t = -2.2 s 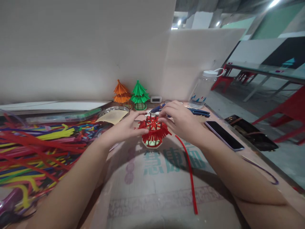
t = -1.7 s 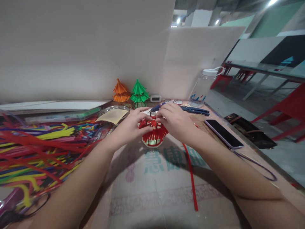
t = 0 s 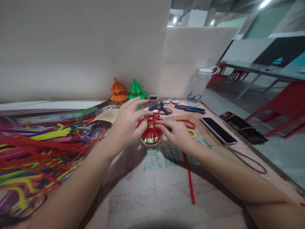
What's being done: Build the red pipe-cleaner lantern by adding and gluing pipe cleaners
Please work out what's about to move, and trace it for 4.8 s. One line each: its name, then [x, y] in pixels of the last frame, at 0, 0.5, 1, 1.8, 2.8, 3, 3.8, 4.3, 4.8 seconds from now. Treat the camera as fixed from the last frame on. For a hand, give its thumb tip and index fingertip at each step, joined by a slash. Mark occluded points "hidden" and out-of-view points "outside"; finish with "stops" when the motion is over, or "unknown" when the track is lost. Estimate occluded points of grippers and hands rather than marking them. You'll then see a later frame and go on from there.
left hand: [145, 119]/[153, 115] [148, 119]/[152, 116] [146, 125]/[147, 113] [148, 126]/[148, 126] [148, 126]/[147, 126] [148, 126]/[146, 127] [148, 126]/[148, 126] [148, 121]/[151, 118] [148, 119]/[149, 120]
right hand: [158, 126]/[154, 123] [154, 126]/[151, 124] [157, 122]/[154, 122] [149, 122]/[144, 122] [153, 112]/[150, 116] [155, 113]/[157, 118] [156, 119]/[151, 121] [156, 119]/[152, 120] [151, 123]/[150, 125]

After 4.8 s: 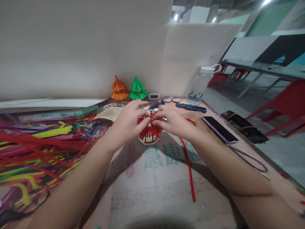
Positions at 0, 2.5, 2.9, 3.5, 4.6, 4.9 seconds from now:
right hand: [152, 121]/[151, 123] [166, 107]/[169, 110] [167, 107]/[171, 114] [155, 119]/[147, 118] [165, 123]/[162, 126] [169, 108]/[172, 114]

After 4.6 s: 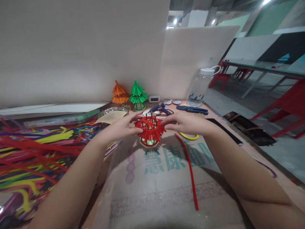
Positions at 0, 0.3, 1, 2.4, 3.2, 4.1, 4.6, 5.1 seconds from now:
left hand: [144, 130]/[146, 113] [144, 129]/[146, 113] [149, 127]/[150, 120] [150, 129]/[152, 122] [152, 126]/[153, 127] [148, 130]/[151, 127] [150, 129]/[150, 129] [146, 129]/[153, 118]
right hand: [164, 126]/[162, 130] [168, 111]/[172, 117] [173, 134]/[174, 137] [152, 132]/[150, 131] [152, 131]/[151, 132] [153, 132]/[151, 132] [154, 128]/[150, 127] [156, 131]/[152, 129]

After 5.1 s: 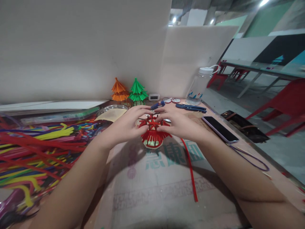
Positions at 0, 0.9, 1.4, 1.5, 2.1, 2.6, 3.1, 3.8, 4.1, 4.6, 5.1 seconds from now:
long red pipe cleaner: [191, 165] [191, 165] [191, 165] [191, 165] [205, 151] [201, 135] [195, 130] [166, 116] [162, 113] [165, 115] [164, 116]
left hand: [148, 125]/[155, 115] [151, 129]/[153, 113] [152, 133]/[154, 109] [153, 132]/[154, 109] [153, 131]/[152, 111] [156, 125]/[155, 121] [153, 122]/[151, 125] [152, 116]/[154, 115] [156, 119]/[156, 117] [153, 120]/[156, 120] [154, 121]/[155, 122]
right hand: [157, 127]/[153, 125] [167, 113]/[162, 110] [178, 132]/[181, 133] [179, 137]/[182, 138] [177, 131]/[177, 132] [179, 117]/[174, 117] [176, 117]/[170, 118] [166, 115]/[163, 117] [162, 115]/[157, 117] [163, 118]/[159, 121] [161, 120]/[157, 125]

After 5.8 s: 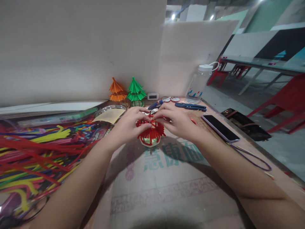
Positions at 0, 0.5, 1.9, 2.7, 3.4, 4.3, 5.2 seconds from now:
long red pipe cleaner: [172, 119] [172, 119] [185, 120] [173, 137] [138, 104] [99, 177] [94, 183]
scissors with red and yellow handles: [175, 125] [175, 125] [175, 125] [175, 125] [180, 121] [172, 131] [174, 136]
left hand: [152, 124]/[153, 122] [152, 124]/[153, 124] [151, 120]/[150, 122] [154, 118]/[155, 119] [137, 108]/[140, 104] [139, 110]/[135, 124] [139, 117]/[142, 130]
right hand: [157, 119]/[153, 120] [157, 119]/[152, 121] [156, 118]/[151, 120] [165, 118]/[160, 110] [180, 121]/[178, 118] [172, 150]/[152, 128] [153, 154]/[153, 133]

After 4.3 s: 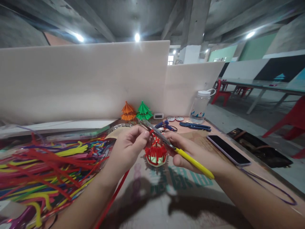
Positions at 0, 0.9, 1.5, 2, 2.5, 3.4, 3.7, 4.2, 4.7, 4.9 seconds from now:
long red pipe cleaner: [119, 186] [117, 189] [145, 157] [152, 176] [179, 147] [182, 140] [164, 135] [164, 136] [172, 136] [172, 136]
scissors with red and yellow handles: [175, 149] [177, 154] [187, 134] [182, 138] hidden hidden hidden [178, 140] stops
left hand: [149, 132]/[146, 143] [150, 137]/[152, 148] [137, 120]/[137, 127] [137, 120]/[138, 126] [160, 137]/[158, 136] [158, 139]/[158, 140] [158, 140]/[158, 140] [158, 143]/[159, 139] [158, 143]/[159, 142] [158, 143]/[159, 142]
right hand: [175, 164]/[159, 147] [160, 169]/[160, 151] [184, 136]/[184, 132] [184, 140]/[180, 137] [170, 134]/[166, 129] [169, 137]/[165, 141] [167, 137]/[163, 140] [168, 135]/[163, 138] [167, 136]/[162, 139] [167, 136]/[162, 140]

